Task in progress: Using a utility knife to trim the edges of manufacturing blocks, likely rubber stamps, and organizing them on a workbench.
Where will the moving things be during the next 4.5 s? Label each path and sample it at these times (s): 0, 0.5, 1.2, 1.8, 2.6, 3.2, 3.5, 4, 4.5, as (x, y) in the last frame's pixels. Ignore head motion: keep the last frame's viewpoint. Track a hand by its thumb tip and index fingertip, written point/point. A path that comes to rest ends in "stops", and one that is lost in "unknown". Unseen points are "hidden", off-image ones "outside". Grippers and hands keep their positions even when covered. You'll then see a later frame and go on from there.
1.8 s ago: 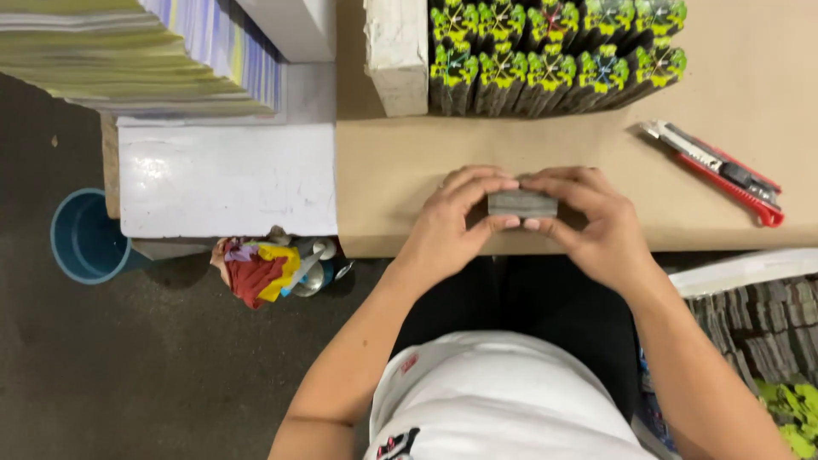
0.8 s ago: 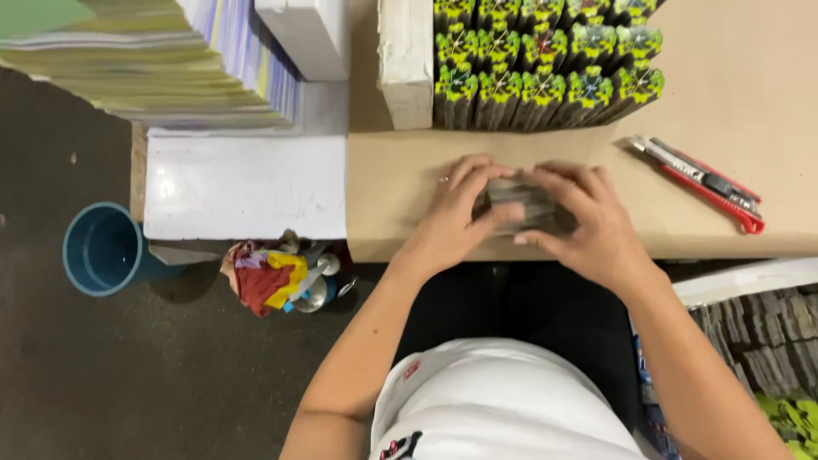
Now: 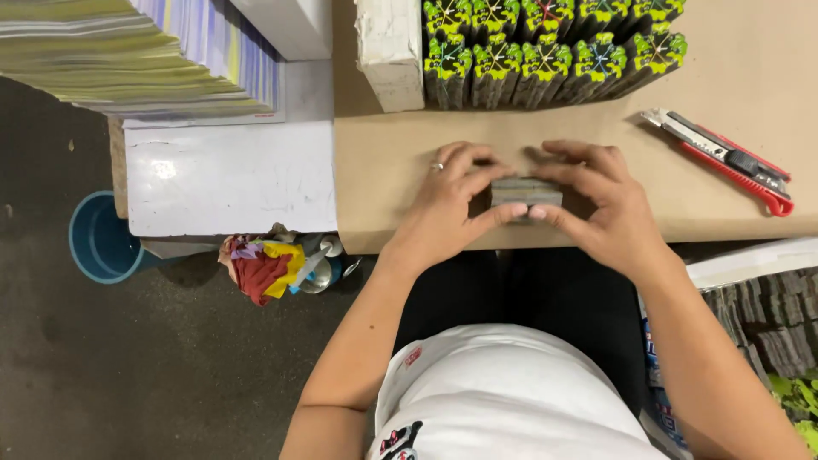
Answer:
stack of green and yellow die-cut pieces: (527, 195) (525, 198) (557, 216) outside (688, 7) (671, 2) (668, 5) outside (667, 4)
left hand: (518, 212)/(508, 167) (522, 224)/(522, 180) (581, 247)/(577, 177) (618, 197)/(625, 150) outside (656, 27)/outside (655, 34)/outside outside outside
right hand: (533, 214)/(540, 169) (541, 197)/(543, 182) (567, 237)/(587, 189) (709, 23)/outside (676, 35)/outside (658, 33)/outside (659, 41)/outside (691, 44)/outside (678, 45)/outside

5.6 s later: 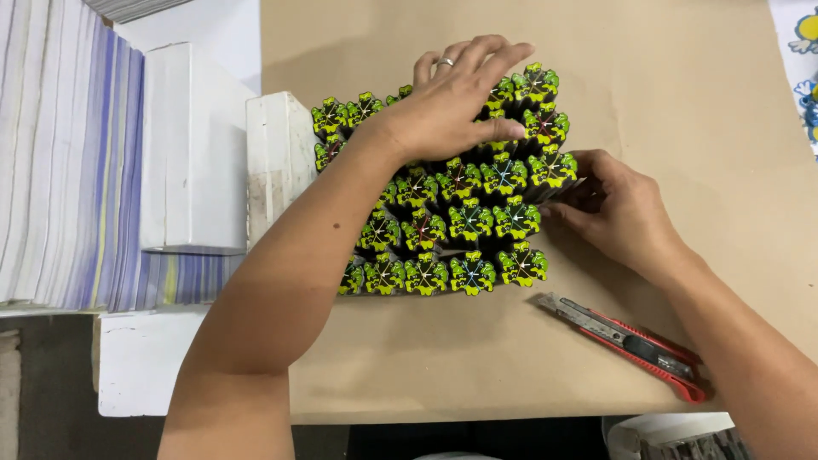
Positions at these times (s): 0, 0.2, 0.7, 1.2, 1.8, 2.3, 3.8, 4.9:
red utility knife: (622, 344) (622, 344) (622, 344) (622, 344) (774, 303) (760, 273) hidden hidden
left hand: (517, 143)/(524, 50) (515, 130)/(521, 48) (515, 125)/(522, 47) (528, 118)/(537, 31) (540, 109)/(559, 8) (332, 285)/(332, 277) (490, 435)/(501, 385) (443, 378)/(436, 334)
right hand: (551, 207)/(564, 166) (563, 209)/(570, 167) (695, 143)/(716, 140) unknown

